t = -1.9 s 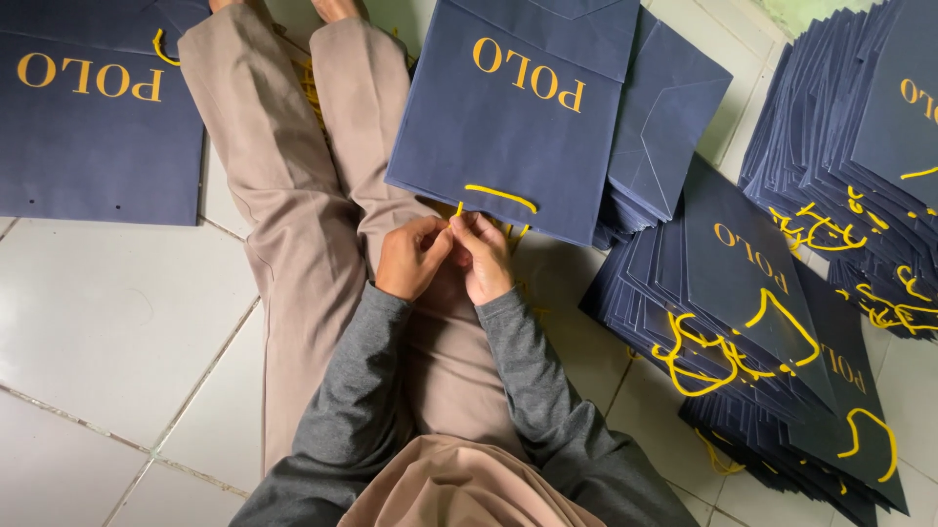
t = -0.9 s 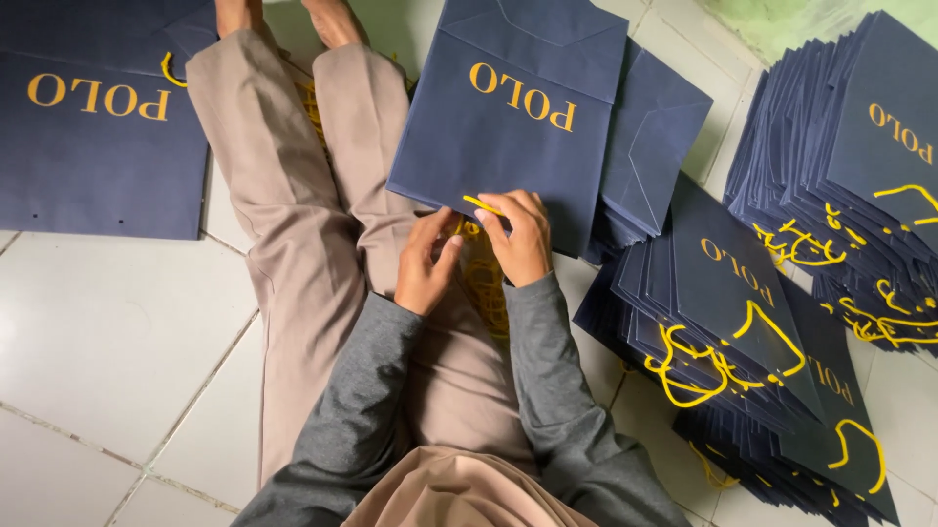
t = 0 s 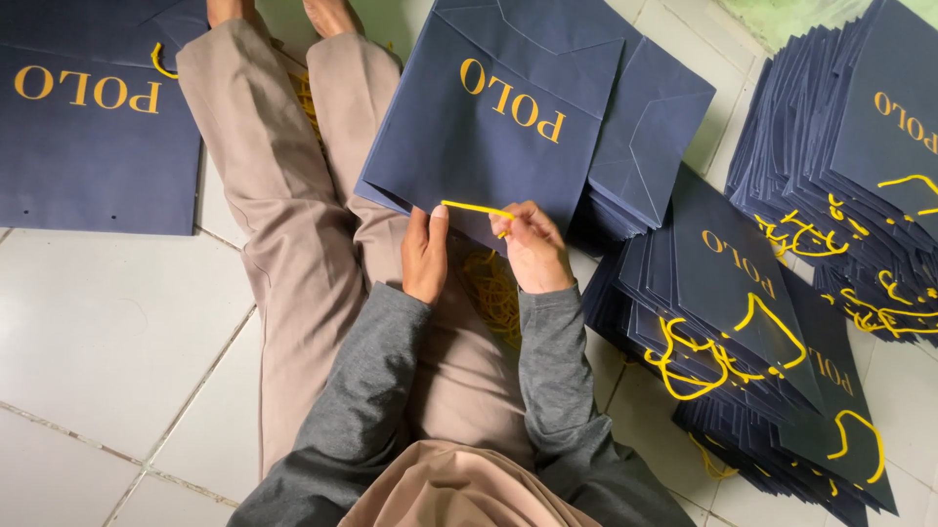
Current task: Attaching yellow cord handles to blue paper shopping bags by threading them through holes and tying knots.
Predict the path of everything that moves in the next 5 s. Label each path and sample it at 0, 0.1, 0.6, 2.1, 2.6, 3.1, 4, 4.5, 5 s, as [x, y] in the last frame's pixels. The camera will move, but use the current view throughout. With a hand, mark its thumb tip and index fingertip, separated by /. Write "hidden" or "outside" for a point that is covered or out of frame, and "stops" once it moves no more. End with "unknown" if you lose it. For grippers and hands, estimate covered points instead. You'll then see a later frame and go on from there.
blue POLO paper bag: [495, 122] [496, 122] [495, 122] [498, 112] [670, 104] [577, 129] stops
yellow cord handle: [484, 209] [490, 193] [481, 183] [515, 152] hidden hidden hidden hidden hidden
yellow cord handle: hidden hidden hidden hidden hidden hidden [503, 283] [471, 260] [493, 282]
left hand: [438, 218]/[429, 197] [440, 218]/[429, 196] [486, 244]/[435, 199] [490, 250]/[498, 242] [517, 257]/[513, 227] [442, 215]/[423, 185] [502, 283]/[508, 279] [391, 225]/[399, 205] [445, 284]/[479, 255]
right hand: [509, 221]/[502, 220] [508, 216]/[499, 200] [505, 238]/[508, 238] [405, 199]/[367, 150] [698, 234]/[807, 236] [558, 286]/[570, 275] [511, 301]/[513, 297] [570, 304]/[568, 301] [516, 304]/[519, 285]

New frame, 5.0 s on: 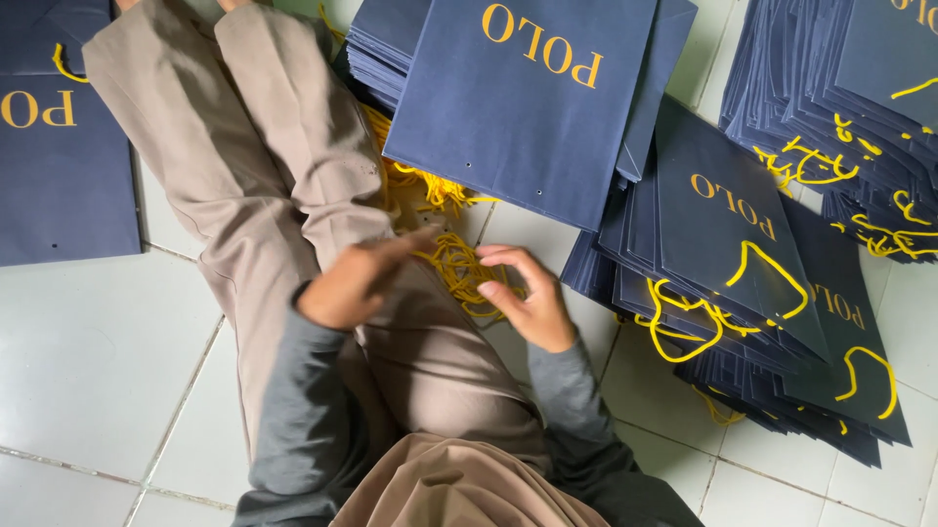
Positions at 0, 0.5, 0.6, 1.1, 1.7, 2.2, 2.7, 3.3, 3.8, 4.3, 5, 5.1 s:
blue POLO paper bag: [528, 73] [528, 73] [528, 73] [522, 72] [486, 105] [480, 116] [466, 120] [468, 119] [464, 120] stops
yellow cord handle: [447, 263] [474, 263] [489, 264] [504, 261] [448, 214] [454, 253] [454, 252] [460, 243] [456, 252] [449, 247] [465, 244] [461, 245]
left hand: [395, 273]/[428, 236] [470, 264]/[479, 219] [457, 223]/[461, 198] [469, 185]/[465, 173] [435, 218]/[425, 188] [441, 223]/[423, 186] [446, 220]/[423, 186] [438, 217]/[427, 180] [429, 213]/[425, 183] [431, 213]/[427, 192] stops
right hand: [478, 280]/[480, 259] [485, 263]/[487, 257] [506, 258]/[507, 251] [506, 252]/[510, 240] [449, 207]/[443, 200] [436, 210]/[428, 203] [424, 202]/[422, 207] [429, 205]/[426, 206] [424, 204]/[421, 203] [419, 208]/[418, 212] [440, 207]/[438, 207] [434, 204]/[434, 211]

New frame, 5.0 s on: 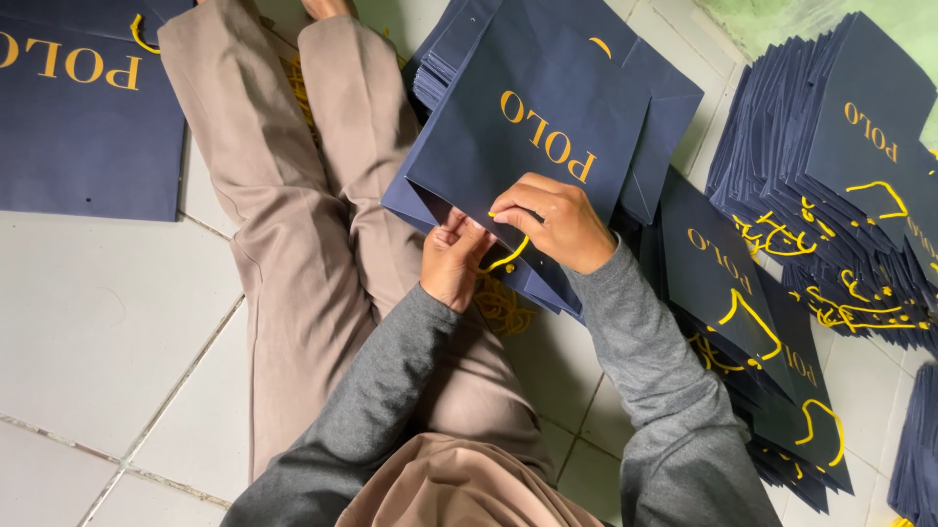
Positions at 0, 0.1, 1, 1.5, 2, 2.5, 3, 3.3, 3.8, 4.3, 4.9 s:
blue POLO paper bag: [531, 146] [530, 146] [536, 141] [540, 137] [550, 136] [548, 132] [547, 138] stops
yellow cord handle: [510, 268] [506, 268] [511, 255] [518, 251] [524, 251] hidden hidden hidden hidden hidden hidden
yellow cord handle: [517, 250] [517, 250] [509, 244] [516, 238] [520, 242] [516, 214] [524, 209] [526, 222] [505, 254] [504, 257] [497, 261]
left hand: [483, 222]/[480, 205] [482, 220]/[477, 209] [475, 214]/[472, 209] [487, 206]/[485, 203] [493, 203]/[494, 200] [487, 197]/[490, 197] [487, 201]/[492, 201] [488, 205]/[492, 203] stops
right hand: [501, 214]/[499, 214] [498, 210]/[497, 216] [493, 201]/[485, 202] [496, 202]/[494, 198] [506, 193]/[500, 191] [501, 229]/[500, 169] [509, 214]/[496, 185] [511, 213]/[491, 191] [503, 208]/[490, 195] [499, 207]/[487, 197] [498, 210]/[481, 197]

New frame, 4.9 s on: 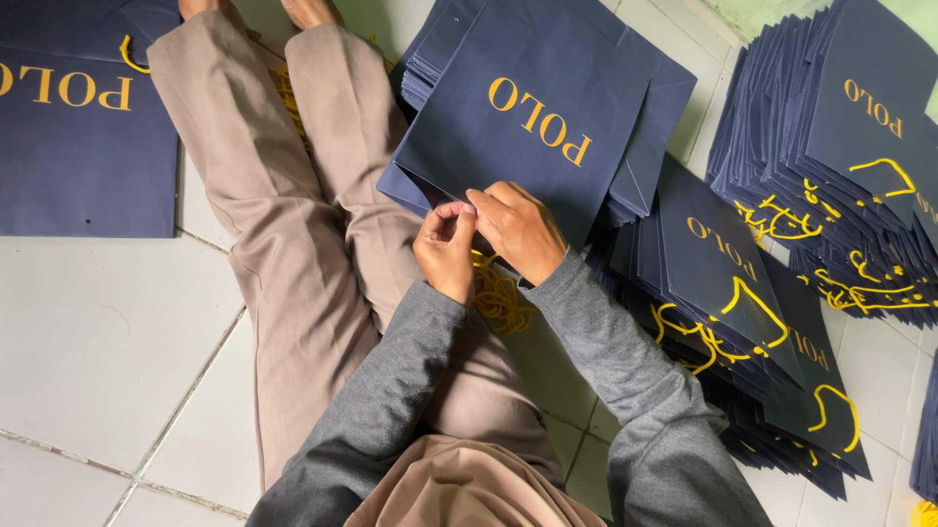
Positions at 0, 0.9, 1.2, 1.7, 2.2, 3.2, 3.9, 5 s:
yellow cord handle: [488, 259] [485, 255] [479, 202] [484, 198] [485, 180] [533, 209] [513, 196] [516, 196]
left hand: [470, 206]/[464, 205] [466, 205]/[461, 203] [468, 209]/[464, 203] [470, 209]/[469, 204] [403, 221]/[403, 219] [427, 215]/[426, 214] [499, 245]/[499, 237] [508, 265]/[498, 229]
right hand: [485, 208]/[466, 196] [481, 206]/[466, 198] [482, 210]/[466, 193] [482, 206]/[471, 182] [491, 190]/[492, 175] [631, 230]/[630, 221] [559, 237]/[579, 198] [538, 242]/[531, 233]

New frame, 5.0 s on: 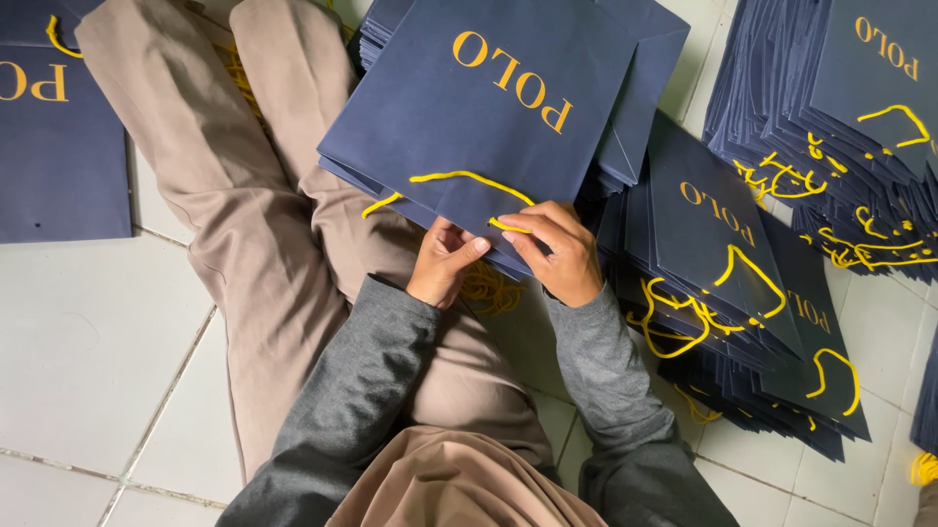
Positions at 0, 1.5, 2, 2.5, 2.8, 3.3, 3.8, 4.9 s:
blue POLO paper bag: [491, 110] [482, 113] [477, 112] [468, 116] [459, 115] [458, 113] [457, 114] [511, 103]
yellow cord handle: hidden [389, 201] [385, 201] [374, 199] [365, 197] [361, 192] [363, 191] [435, 208]
yellow cord handle: [481, 179] [470, 169] [460, 165] [450, 147] [442, 144] [440, 140] [441, 138] [526, 146]
left hand: [483, 248]/[472, 210] [479, 243]/[474, 210] [481, 232]/[471, 198] [473, 219]/[468, 214] [467, 213]/[460, 214] [463, 210]/[460, 205] [463, 210]/[460, 196] [529, 229]/[520, 220]
right hand: [507, 229]/[499, 219] [495, 230]/[490, 226] [482, 225]/[488, 226] [487, 216]/[483, 213] [484, 210]/[476, 208] [490, 203]/[481, 201] [488, 228]/[498, 216] [540, 233]/[545, 238]

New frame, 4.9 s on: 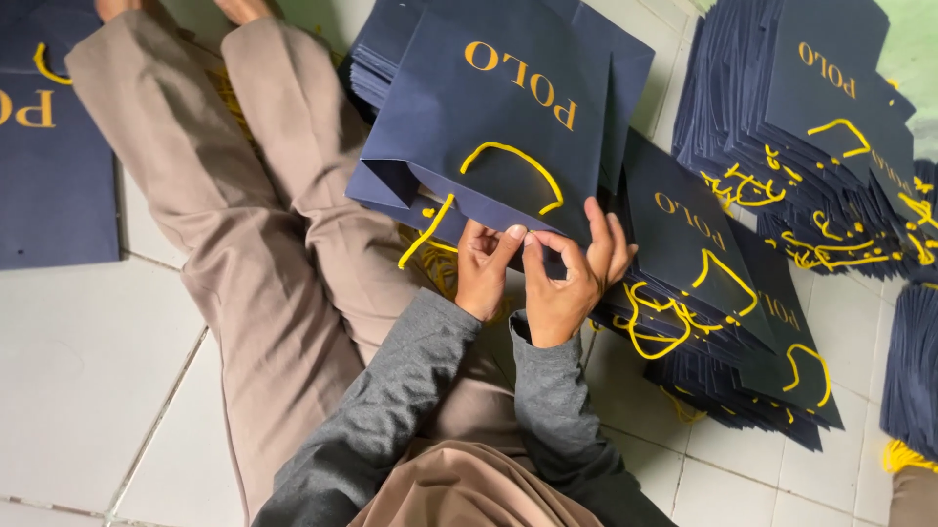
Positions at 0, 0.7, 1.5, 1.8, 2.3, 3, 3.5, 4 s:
blue POLO paper bag: [497, 111] [515, 108] [515, 108] [514, 111] [510, 109] [502, 111] [482, 89] [465, 97]
yellow cord handle: [428, 212] [449, 217] [449, 216] [446, 218] [442, 214] [436, 220] [405, 182] hidden
yellow cord handle: [513, 151] [531, 157] [531, 157] [528, 159] [522, 155] [515, 158] [491, 178] [451, 187]
left hand: [519, 230]/[510, 223] [533, 237]/[525, 225] [533, 234]/[526, 228] [529, 232]/[522, 226] [521, 233]/[516, 215] [523, 231]/[510, 214] [495, 197]/[477, 178] [446, 233]/[429, 207]
right hand: [529, 233]/[535, 237] [545, 237]/[548, 236] [545, 237]/[548, 236] [541, 241]/[544, 240] [534, 235]/[545, 233] [523, 253]/[530, 253] [473, 341]/[476, 343] [480, 302]/[478, 291]

